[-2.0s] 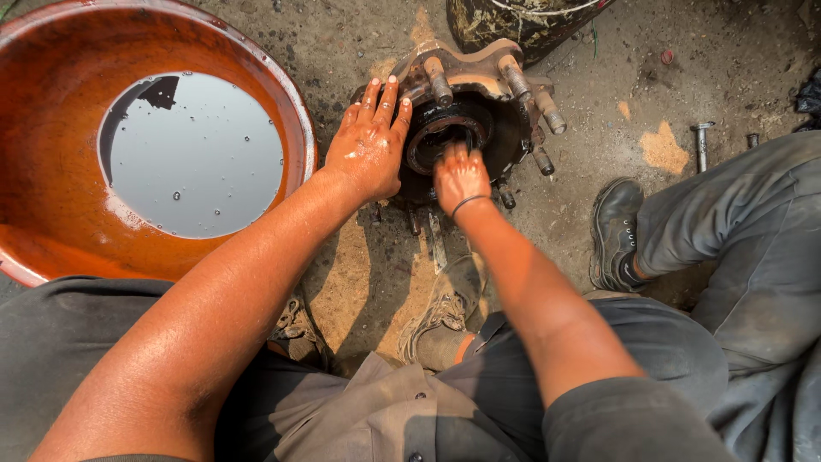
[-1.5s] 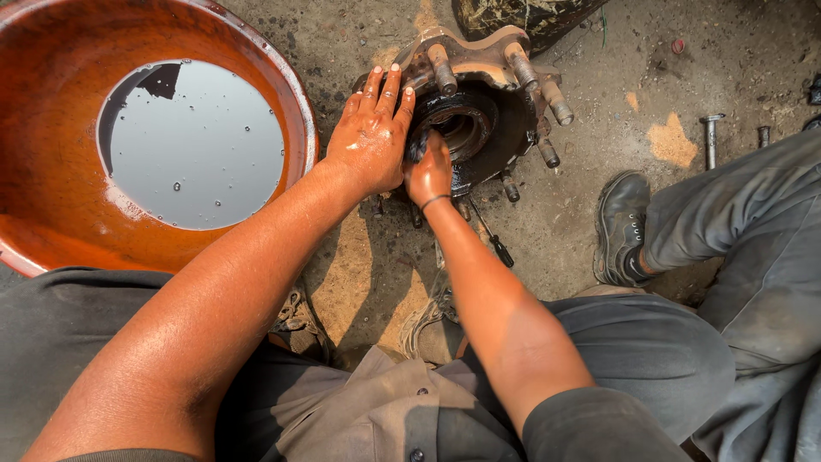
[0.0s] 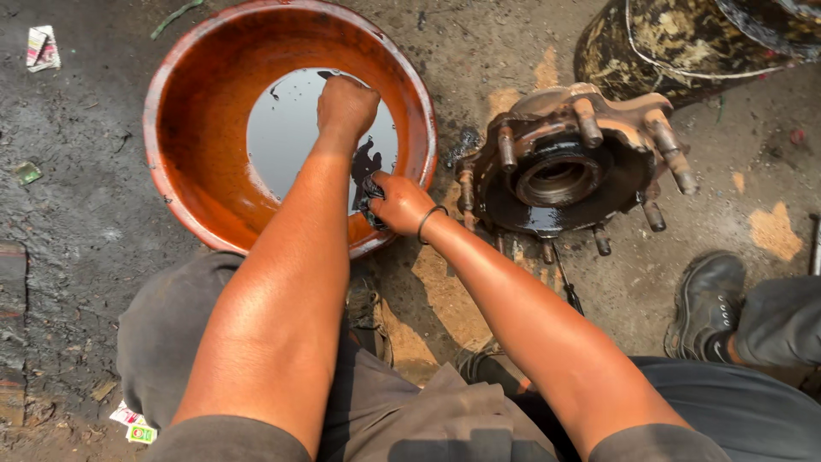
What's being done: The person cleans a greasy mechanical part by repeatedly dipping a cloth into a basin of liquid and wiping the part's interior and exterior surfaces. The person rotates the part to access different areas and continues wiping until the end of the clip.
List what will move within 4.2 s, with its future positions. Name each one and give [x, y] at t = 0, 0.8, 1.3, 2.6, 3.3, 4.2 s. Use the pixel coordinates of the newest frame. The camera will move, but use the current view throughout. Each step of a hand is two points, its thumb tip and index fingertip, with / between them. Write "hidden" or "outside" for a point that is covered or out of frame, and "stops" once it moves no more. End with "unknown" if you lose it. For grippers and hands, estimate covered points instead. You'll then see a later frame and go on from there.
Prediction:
dark greasy cloth: [371, 195] [353, 159] [356, 166] [328, 117] [349, 104] [293, 102]
left hand: [370, 97]/[368, 105] [331, 166]/[329, 181] [335, 159]/[339, 177] [272, 45]/[318, 65] [336, 68]/[323, 71] [315, 33]/[314, 20]
right hand: [374, 202]/[375, 179] [360, 204]/[359, 195] [352, 205]/[344, 188] [311, 90]/[298, 89] [335, 67]/[330, 71] [299, 129]/[298, 92]

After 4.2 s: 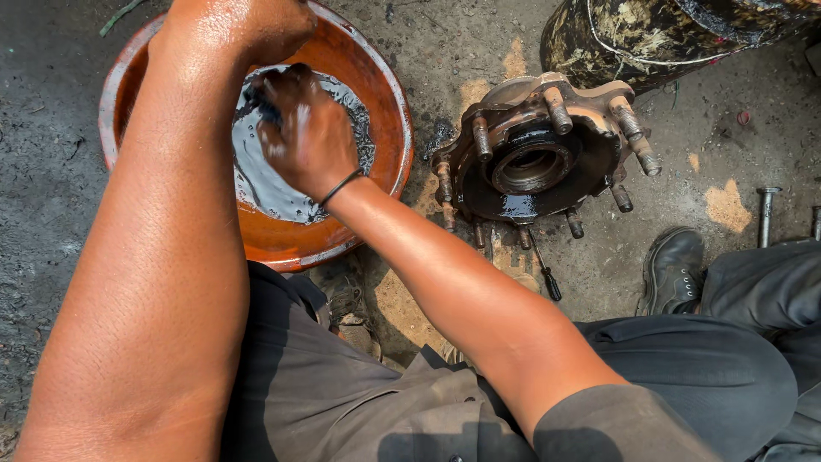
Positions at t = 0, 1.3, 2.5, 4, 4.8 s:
dark greasy cloth: [269, 100] [498, 176] [511, 167] [519, 160] [520, 158]
left hand: [288, 30]/[286, 18] [466, 181]/[493, 138] stops
right hand: [276, 127]/[274, 90] [496, 192]/[504, 169] [524, 164]/[524, 156] [506, 177]/[549, 156] [508, 175]/[521, 178]

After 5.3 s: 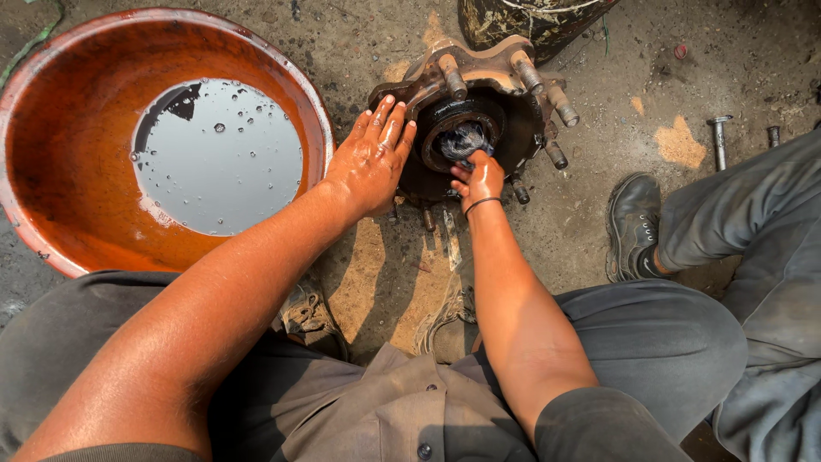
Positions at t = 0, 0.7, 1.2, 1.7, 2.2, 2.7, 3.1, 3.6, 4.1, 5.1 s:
dark greasy cloth: [464, 142] [440, 154] [456, 154] [456, 154] [452, 156] [456, 136] [471, 129] [470, 128] [479, 128] [456, 135]
right hand: [472, 152]/[468, 152] [435, 171]/[448, 163] [467, 166]/[468, 163] [469, 159]/[466, 157] [470, 167]/[463, 148] [449, 144]/[455, 153] [463, 160]/[464, 139] [470, 170]/[453, 138] [479, 132]/[479, 126] [447, 145]/[445, 118]

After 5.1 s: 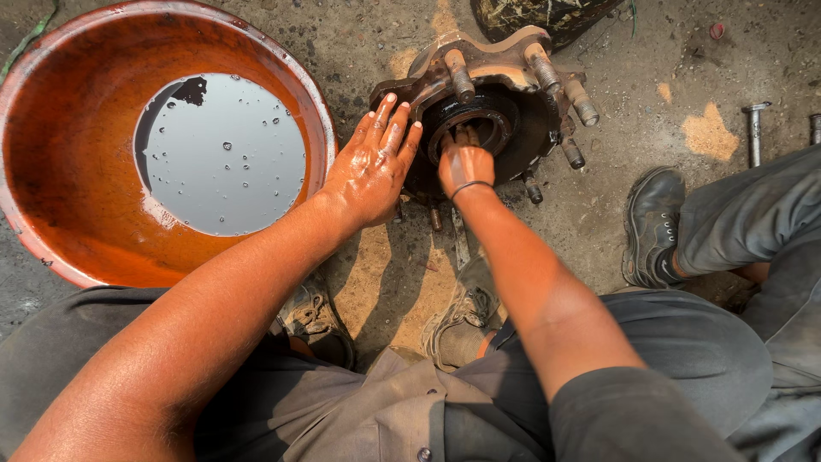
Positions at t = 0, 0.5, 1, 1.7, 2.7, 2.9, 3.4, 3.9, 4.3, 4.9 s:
dark greasy cloth: [462, 133] [473, 129] [485, 136] [475, 133] [442, 142] [439, 141] [466, 127] [470, 124] [465, 135] [452, 134]
right hand: [452, 144]/[451, 115] [479, 133]/[480, 127] [457, 161]/[453, 135] [465, 161]/[456, 139] [432, 150]/[460, 123] [431, 166]/[447, 134] [427, 166]/[449, 131] [454, 146]/[479, 125] [455, 171]/[459, 132] [449, 154]/[463, 124]

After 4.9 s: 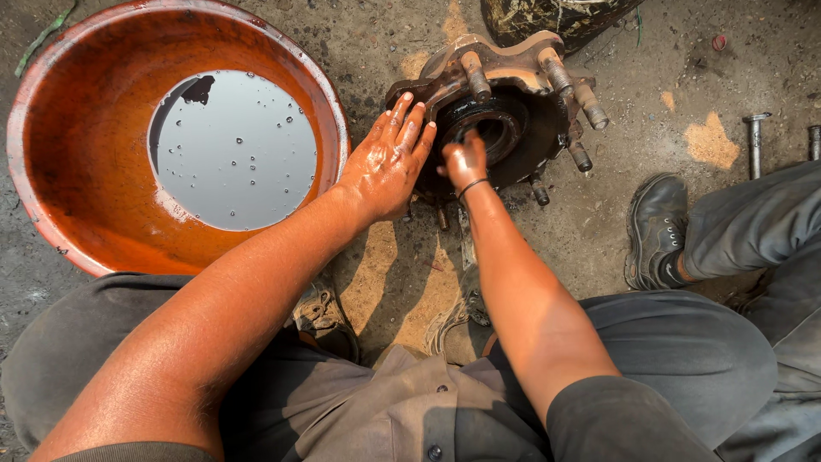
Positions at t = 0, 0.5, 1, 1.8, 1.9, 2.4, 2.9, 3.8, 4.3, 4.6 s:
metal wheel hub with studs: [490, 115] [490, 122] [483, 117] [479, 116] [485, 115] [488, 114] [504, 127] [499, 111] [479, 127] [451, 149]
dark greasy cloth: [458, 137] [484, 131] [449, 147] [479, 130] [465, 130] [478, 126] [520, 164] outside [482, 12] [441, 38]
left hand: [402, 180]/[426, 123] [400, 183]/[426, 123] [399, 180]/[424, 120] [396, 177]/[422, 118] [397, 177]/[423, 117] [399, 177]/[427, 119] [417, 172]/[443, 120] [484, 28]/[471, 8] [438, 69]/[412, 48] [422, 100]/[385, 90]
right hand: [455, 157]/[469, 128] [467, 151]/[483, 135] [458, 165]/[461, 126] [476, 137]/[482, 124] [459, 143]/[461, 127] [472, 124]/[471, 124] [535, 168]/[534, 162] [529, 8]/outside [495, 31]/[495, 2] [461, 48]/[453, 19]

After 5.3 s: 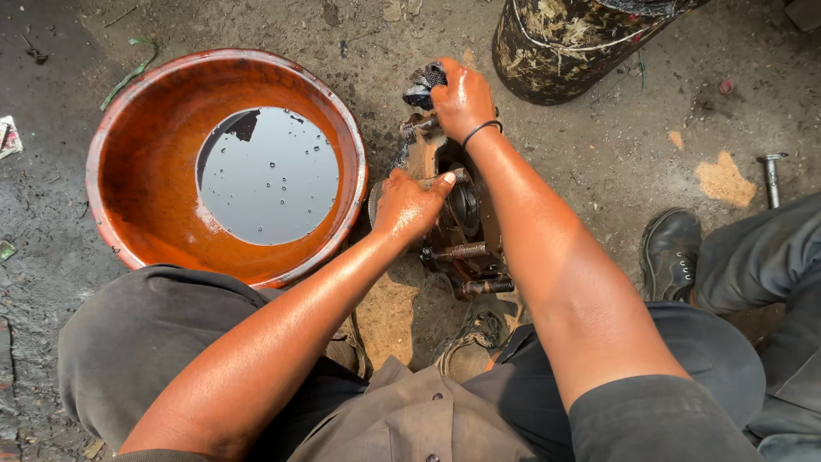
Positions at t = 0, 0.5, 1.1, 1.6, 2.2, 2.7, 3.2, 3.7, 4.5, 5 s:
metal wheel hub with studs: [439, 205] [458, 185] [467, 183] [476, 194] [492, 140] [487, 131] [483, 141] [461, 153] [403, 129] [412, 133]
dark greasy cloth: [425, 85] [502, 148] [487, 188] [514, 145] [542, 47] [533, 40] [542, 45] [602, 75] outside [421, 2]
left hand: [452, 177]/[401, 180] [466, 161]/[419, 171] [461, 161]/[421, 183] [461, 165]/[430, 204] [504, 77]/[475, 127] [505, 61]/[460, 103] [523, 37]/[510, 11] [486, 69]/[485, 38] [358, 57]/[353, 27] [389, 57]/[382, 25]
right hand: [441, 87]/[439, 69] [522, 152]/[521, 157] [498, 200]/[504, 184] [528, 162]/[536, 140] [555, 47]/[560, 46] [548, 34]/[556, 35] [553, 39]/[561, 40] [606, 89]/[613, 80] [415, 1]/outside outside

